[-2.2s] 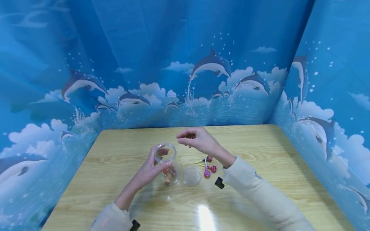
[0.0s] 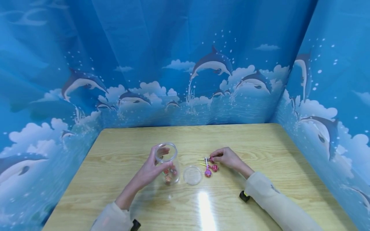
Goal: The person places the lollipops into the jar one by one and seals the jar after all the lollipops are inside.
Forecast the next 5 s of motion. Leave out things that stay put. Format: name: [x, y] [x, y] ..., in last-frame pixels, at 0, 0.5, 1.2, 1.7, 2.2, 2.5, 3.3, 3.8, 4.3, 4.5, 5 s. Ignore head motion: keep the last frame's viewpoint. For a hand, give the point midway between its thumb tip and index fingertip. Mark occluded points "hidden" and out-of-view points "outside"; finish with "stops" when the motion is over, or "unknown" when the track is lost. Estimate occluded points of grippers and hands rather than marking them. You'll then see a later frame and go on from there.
dark red wrapped lollipop: [212, 159] [216, 162] [216, 162] [215, 162] [212, 156] [212, 152] [209, 141] [195, 140] [179, 141] [173, 143] [168, 151]
right hand: [210, 159] [214, 162] [212, 153] [216, 156] [220, 156] [220, 152] [218, 140] [205, 138] [189, 137] [183, 139] [174, 144]

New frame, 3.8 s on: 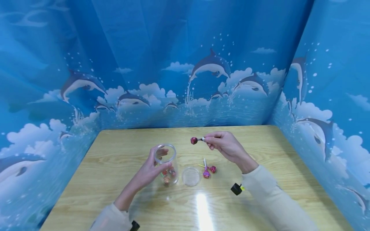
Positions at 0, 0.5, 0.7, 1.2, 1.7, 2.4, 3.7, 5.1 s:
dark red wrapped lollipop: [194, 141] [178, 142] [172, 143] [167, 152] [168, 154] hidden hidden hidden
right hand: [204, 138] [188, 138] [182, 140] [173, 145] [166, 144] [171, 142] [214, 163] [215, 165]

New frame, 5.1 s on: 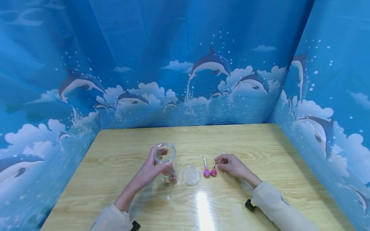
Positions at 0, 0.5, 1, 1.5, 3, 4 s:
red-pink lollipop with yellow stick: [213, 173] [214, 173] [214, 172] [219, 171] [208, 148] [181, 143]
right hand: [216, 164] [214, 166] [221, 171] [226, 168] [218, 145] [192, 138]

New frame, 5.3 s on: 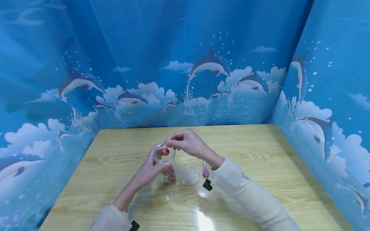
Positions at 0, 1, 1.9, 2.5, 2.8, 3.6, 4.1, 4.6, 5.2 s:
bright pink lollipop with white stick: [206, 174] [206, 174] [206, 174] [206, 174] [207, 174] [206, 173] [205, 173] [207, 173] [210, 163]
right hand: [166, 143] [185, 144] [207, 154] [203, 159] [203, 162] [215, 168] [218, 173] [218, 169] [224, 160]

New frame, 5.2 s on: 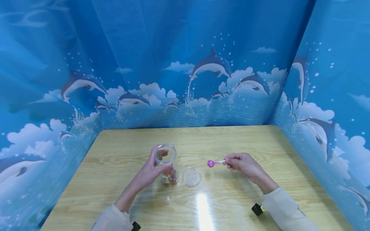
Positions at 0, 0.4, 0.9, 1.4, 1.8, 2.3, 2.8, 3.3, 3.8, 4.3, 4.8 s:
bright pink lollipop with white stick: [211, 164] [212, 154] [209, 148] [196, 145] [184, 144] [171, 147] [165, 150] [165, 155] hidden hidden hidden
right hand: [225, 161] [227, 153] [225, 146] [212, 142] [200, 140] [186, 141] [178, 141] [168, 143] [164, 141] [179, 141] [193, 152]

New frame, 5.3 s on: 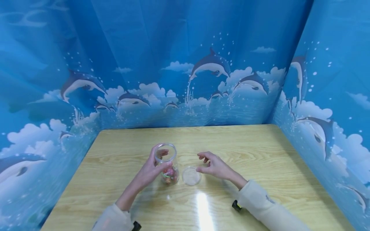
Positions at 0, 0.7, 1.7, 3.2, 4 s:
clear round jar lid: [191, 176] [192, 176] [191, 176] [190, 154] [185, 149]
right hand: [196, 162] [195, 173] [193, 176] [190, 154] [183, 148]

